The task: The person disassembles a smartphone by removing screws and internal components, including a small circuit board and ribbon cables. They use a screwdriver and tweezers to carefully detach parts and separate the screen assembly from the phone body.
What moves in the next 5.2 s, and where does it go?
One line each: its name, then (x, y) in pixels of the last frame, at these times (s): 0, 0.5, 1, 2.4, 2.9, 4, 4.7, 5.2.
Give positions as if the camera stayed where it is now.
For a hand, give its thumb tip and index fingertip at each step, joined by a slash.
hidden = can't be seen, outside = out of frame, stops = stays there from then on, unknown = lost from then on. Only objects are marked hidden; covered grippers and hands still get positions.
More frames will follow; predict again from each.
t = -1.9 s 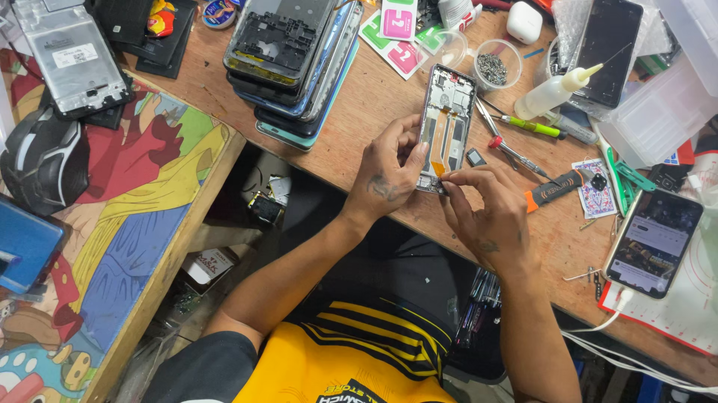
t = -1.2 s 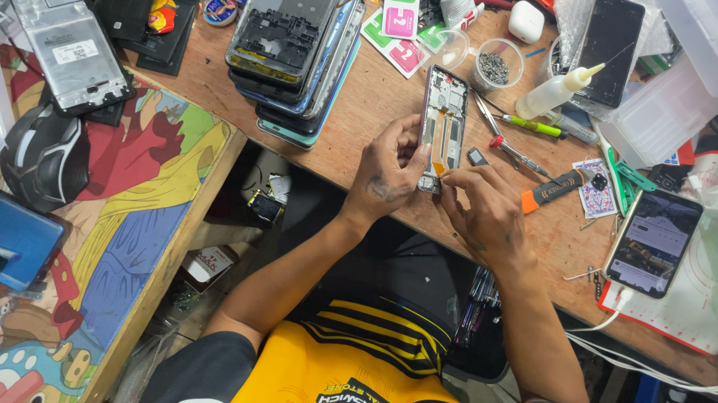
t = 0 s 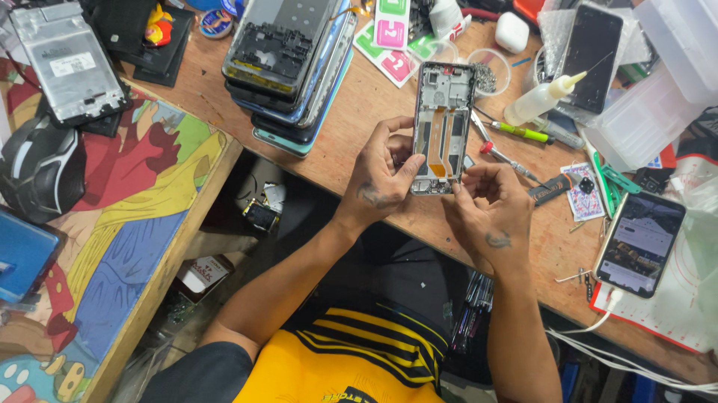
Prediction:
opened smartphone frame with orange ribbon cables: (442, 128) (442, 126) (443, 129) (452, 130) (457, 135) stops
small circuit board: (435, 187) (439, 185) (433, 189) (445, 190) (445, 196) stops
left hand: (422, 156)/(417, 120) (424, 160)/(417, 125) (423, 155)/(420, 125) (448, 170)/(430, 136) (450, 176)/(435, 138) (452, 181)/(440, 143) (451, 183)/(439, 142) (451, 177)/(439, 141)
right hand: (459, 184)/(472, 173) (460, 181)/(474, 173) (451, 188)/(460, 171) (440, 202)/(459, 183) (444, 211)/(461, 192) (438, 215)/(466, 197) (447, 216)/(465, 197) (482, 194)/(503, 175)

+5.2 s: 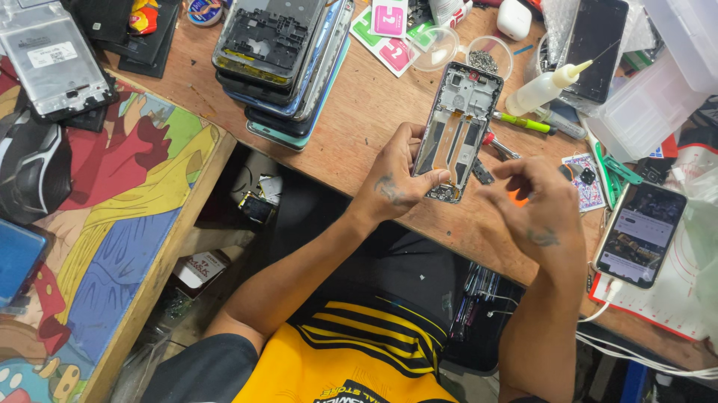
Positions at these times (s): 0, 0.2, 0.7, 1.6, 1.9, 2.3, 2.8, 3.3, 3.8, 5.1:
opened smartphone frame with orange ribbon cables: (458, 131) (450, 130) (446, 126) stops
silver screwdriver with red cap: (505, 149) (505, 149) (509, 159) (501, 190) (498, 188) (495, 188) (495, 187) (484, 187) (481, 186) (492, 178)
left hand: (447, 172)/(435, 135) (446, 171)/(430, 134) (445, 167)/(425, 135) (444, 163)/(421, 130) stops
right hand: (479, 190)/(500, 170) (529, 162)/(535, 142) (500, 170)/(511, 154) (474, 186)/(532, 155) (472, 185)/(527, 155) (471, 186)/(524, 157) (472, 185)/(524, 155) (464, 188)/(505, 156) (469, 182)/(500, 150) (479, 177)/(522, 146)

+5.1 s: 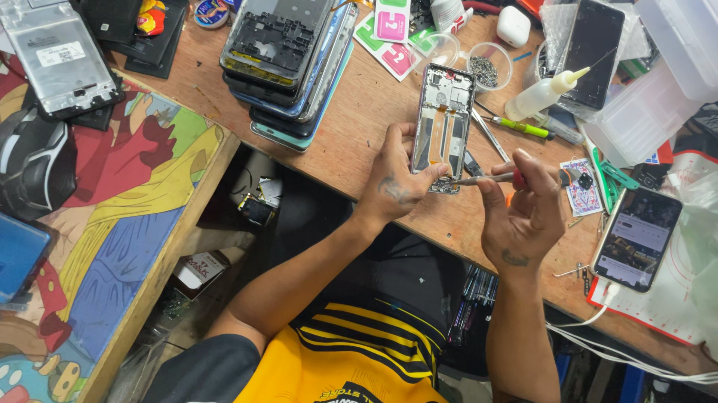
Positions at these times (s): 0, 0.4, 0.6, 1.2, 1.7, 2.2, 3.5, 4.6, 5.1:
opened smartphone frame with orange ribbon cables: (443, 128) (440, 126) (431, 127) (418, 141) (418, 121) (418, 121) (416, 137) stops
silver screwdriver with red cap: (494, 179) (516, 178) (524, 174) (539, 168) (548, 169) (543, 166) (491, 159) stops
small circuit board: (444, 186) (444, 184) (440, 182) (420, 191) stops
left hand: (446, 165)/(422, 133) (443, 164)/(418, 131) (436, 163)/(411, 127) (412, 163)/(395, 129) (477, 159)/(468, 163) (485, 62)/(496, 61) (403, 174)/(409, 166) (401, 185)/(403, 178) (400, 188)/(404, 181)
right hand: (480, 180)/(522, 150) (514, 180)/(563, 159) (521, 175)/(570, 159) (539, 166)/(594, 156) (546, 169)/(603, 160) (540, 168)/(588, 157) (413, 203)/(432, 184) (413, 206)/(432, 185) (418, 207)/(438, 189)

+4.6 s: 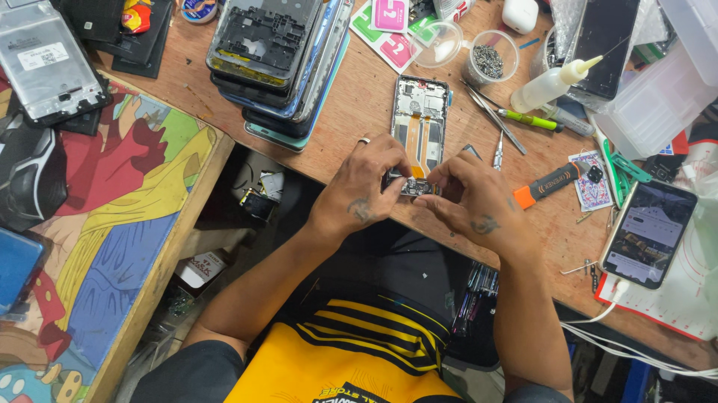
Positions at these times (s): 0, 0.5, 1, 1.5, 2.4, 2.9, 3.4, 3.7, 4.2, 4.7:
small circuit board: (417, 187) (419, 189) (421, 186) (415, 186) (419, 187) (422, 183) (415, 183) (417, 183) (416, 184) (428, 172)
left hand: (402, 181)/(404, 174) (401, 185)/(406, 177) (408, 196)/(405, 185) (406, 199)/(401, 182) (405, 198)/(405, 188) (403, 195)/(402, 182) (385, 194)/(400, 169) (382, 195)/(397, 171) (401, 201)/(401, 181) (406, 177)/(404, 172)
right hand: (415, 203)/(435, 181) (420, 203)/(442, 184) (423, 202)/(440, 180) (420, 192)/(427, 176) (431, 200)/(437, 181) (447, 188)/(449, 169) (436, 194)/(437, 179) (439, 185)/(439, 172) (431, 179)/(439, 168) (445, 192)/(451, 165)

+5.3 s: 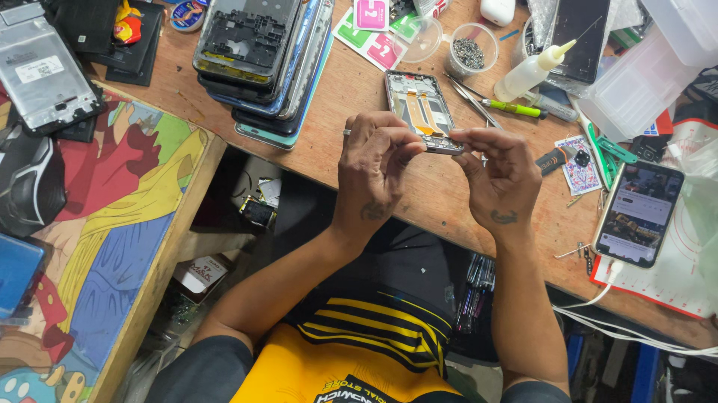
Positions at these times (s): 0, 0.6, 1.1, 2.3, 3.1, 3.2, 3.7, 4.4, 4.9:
opened smartphone frame with orange ribbon cables: (422, 112) (412, 123) (408, 124) (409, 124) (411, 124) (412, 125) (410, 123) stops
small circuit board: (442, 144) (417, 169) (413, 175) stops
left hand: (421, 144)/(412, 138) (390, 161)/(393, 152) (399, 175)/(395, 168) (400, 187)/(394, 173) (401, 187)/(394, 174) (401, 186)/(395, 174) (401, 186)/(394, 174) (401, 187)/(395, 172) (397, 186)/(393, 179)
right hand: (459, 153)/(478, 134) (438, 182)/(446, 163) (424, 187)/(430, 166) (413, 191)/(423, 168) (415, 193)/(422, 170) (413, 192)/(422, 177) (416, 194)/(425, 173) (413, 192)/(427, 171) (420, 178)/(428, 163)

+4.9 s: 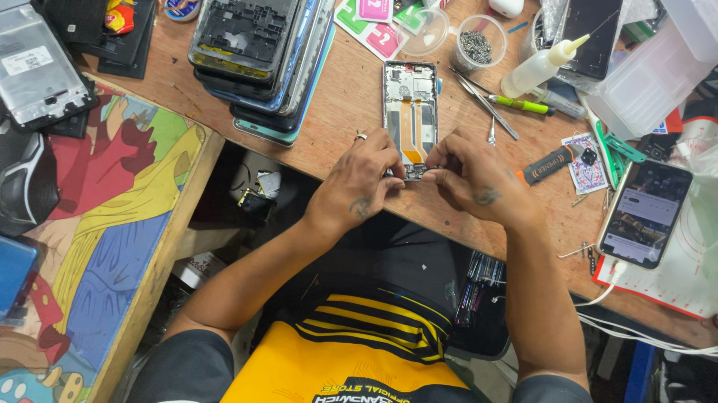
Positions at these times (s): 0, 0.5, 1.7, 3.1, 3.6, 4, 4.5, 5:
small circuit board: (415, 171) (416, 171) (421, 172) (415, 170) (406, 169) stops
left hand: (401, 185)/(396, 178) (401, 184)/(396, 178) (410, 183)/(404, 167) (402, 177)/(397, 171) (397, 179)/(396, 165) (398, 181)/(401, 170) (395, 177)/(396, 155) (393, 176)/(395, 153)
right hand: (424, 177)/(433, 161) (429, 180)/(435, 162) (425, 184)/(433, 167) (425, 178)/(433, 161) (416, 183)/(418, 159) (415, 180)/(409, 154) (413, 187)/(406, 160) (415, 194)/(407, 168)

